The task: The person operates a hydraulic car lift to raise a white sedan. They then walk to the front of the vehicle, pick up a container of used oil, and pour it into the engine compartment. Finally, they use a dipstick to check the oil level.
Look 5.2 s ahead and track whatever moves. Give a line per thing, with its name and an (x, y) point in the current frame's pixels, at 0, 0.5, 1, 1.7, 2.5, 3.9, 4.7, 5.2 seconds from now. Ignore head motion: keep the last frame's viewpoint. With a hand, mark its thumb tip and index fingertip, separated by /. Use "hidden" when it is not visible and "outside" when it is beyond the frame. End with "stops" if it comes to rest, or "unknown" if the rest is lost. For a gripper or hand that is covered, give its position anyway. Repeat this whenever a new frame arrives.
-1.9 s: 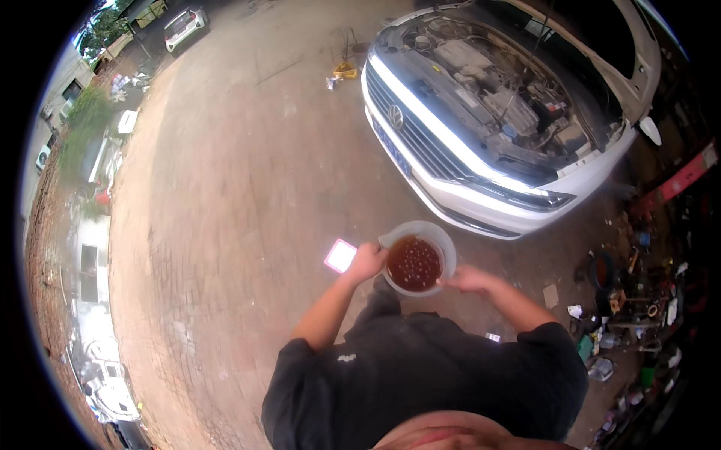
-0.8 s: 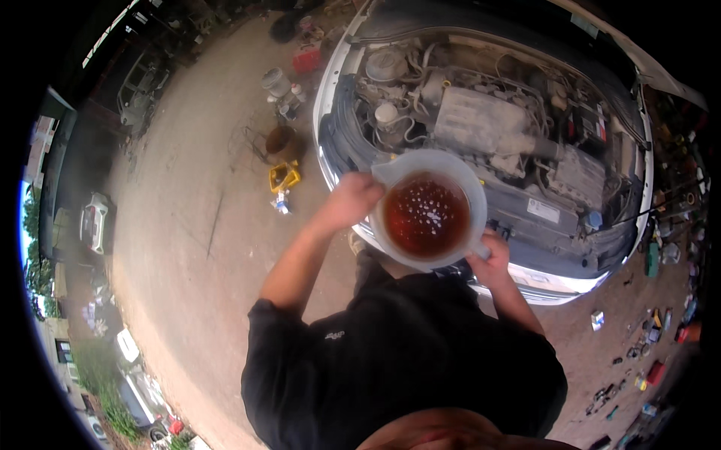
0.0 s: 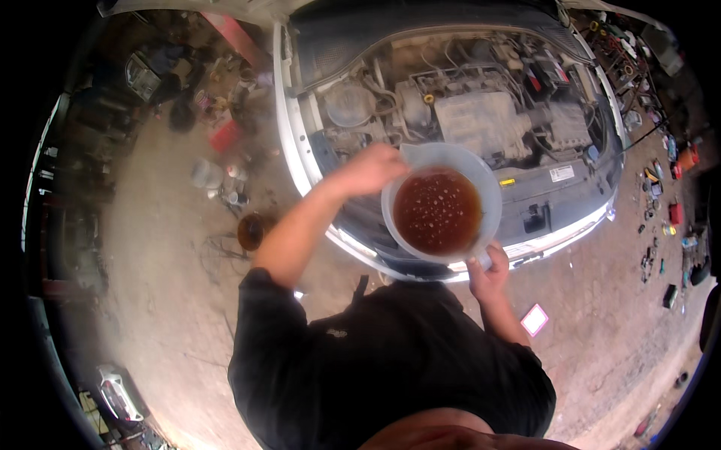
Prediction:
translucent plastic measuring jug: (440, 206) (449, 177) (488, 130) (502, 128) (496, 120) (488, 111) stops
left hand: (405, 170)/(396, 177) (420, 139)/(415, 150) (433, 103)/(446, 116) (454, 131)/(464, 132) (456, 133)/(465, 135) (458, 127)/(468, 131) stops
right hand: (467, 256)/(471, 251) (481, 231)/(481, 225) (539, 174)/(530, 197) (560, 157)/(552, 164) (562, 133)/(558, 139) (548, 98)/(543, 109) (541, 88)/(538, 100) (537, 83)/(534, 96)

